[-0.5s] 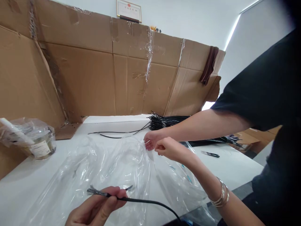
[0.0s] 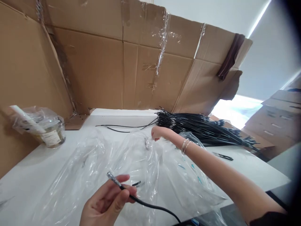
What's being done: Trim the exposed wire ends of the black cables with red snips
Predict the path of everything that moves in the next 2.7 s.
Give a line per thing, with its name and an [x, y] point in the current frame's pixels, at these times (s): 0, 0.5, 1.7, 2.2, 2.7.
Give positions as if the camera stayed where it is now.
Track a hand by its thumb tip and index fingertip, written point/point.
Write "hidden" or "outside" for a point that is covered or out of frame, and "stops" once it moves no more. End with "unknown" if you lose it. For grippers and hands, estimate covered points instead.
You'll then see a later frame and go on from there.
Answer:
black cable with stripped ends: hidden [124, 196] [105, 195] [105, 190] [102, 192]
red snips: [148, 144] [148, 144] [122, 159] [114, 154] [116, 153]

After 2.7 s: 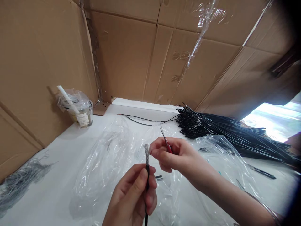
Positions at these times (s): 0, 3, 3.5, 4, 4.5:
black cable with stripped ends: [148, 182] outside [140, 218] [141, 203] [139, 190]
red snips: [167, 144] hidden hidden [178, 199] [169, 167]
left hand: [155, 167]/[155, 172] [120, 185]/[117, 192] [150, 182]/[157, 214] [152, 201]/[145, 202] [141, 181]/[143, 213]
right hand: [147, 151]/[151, 157] outside outside [145, 212]/[147, 190] [144, 174]/[144, 172]

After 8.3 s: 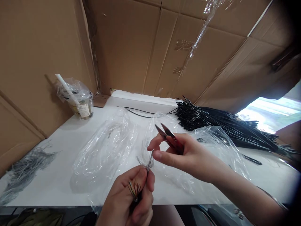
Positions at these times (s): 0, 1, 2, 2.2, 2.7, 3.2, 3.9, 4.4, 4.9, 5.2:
black cable with stripped ends: [144, 179] [148, 180] [91, 181] [63, 188] [90, 184] [127, 182] [133, 173] [133, 170] [135, 168] [129, 180]
red snips: [171, 140] [182, 122] [154, 134] [132, 142] [139, 157] [163, 144] [163, 197] [164, 198] [167, 198] [180, 169]
clear plastic bag: [103, 153] [103, 153] [103, 153] [103, 153] [125, 153] [119, 152] stops
left hand: [145, 165]/[152, 190] [153, 166]/[161, 187] [90, 171]/[88, 179] [81, 162]/[75, 164] [97, 155]/[97, 162] [133, 164]/[137, 171] [140, 169]/[142, 195] unknown
right hand: [148, 157]/[152, 155] [158, 132]/[153, 133] [142, 138]/[137, 143] [129, 144]/[117, 146] [147, 154]/[146, 163] [144, 154]/[142, 147] [152, 172]/[137, 167] [154, 172]/[137, 172] [154, 178]/[138, 175] [151, 181]/[145, 161]

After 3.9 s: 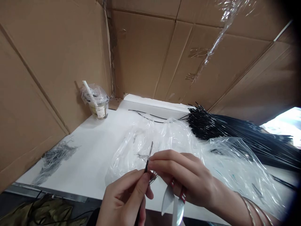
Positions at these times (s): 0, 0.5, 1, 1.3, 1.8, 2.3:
black cable with stripped ends: [145, 173] [146, 169] [148, 169] [142, 178] [145, 181] [143, 180]
red snips: [175, 198] [176, 199] [178, 200] [193, 174] [177, 173] [166, 203]
right hand: [165, 173]/[150, 167] [167, 173]/[149, 172] [166, 179]/[151, 174] [162, 182]/[159, 162] [152, 176]/[147, 170] [162, 184]/[148, 175]

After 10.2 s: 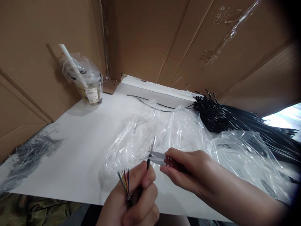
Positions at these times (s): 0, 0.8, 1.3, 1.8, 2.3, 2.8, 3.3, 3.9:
black cable with stripped ends: [146, 169] [136, 163] [134, 163] [136, 163] stops
red snips: [166, 161] [151, 154] [150, 155] [149, 156] [147, 155] [147, 156] [149, 155] [148, 154]
left hand: [148, 162]/[148, 186] [140, 156]/[132, 175] [141, 158]/[125, 184] [134, 162]/[128, 180] [133, 160]/[127, 179] [136, 162]/[129, 182] [135, 159]/[129, 182] [133, 160]/[126, 181]
right hand: [159, 169]/[178, 178] [147, 161]/[164, 169] [145, 162]/[159, 169] [146, 164]/[159, 171] [142, 160]/[158, 169] [146, 169]/[158, 166] [141, 168]/[160, 167] [148, 161]/[157, 166]

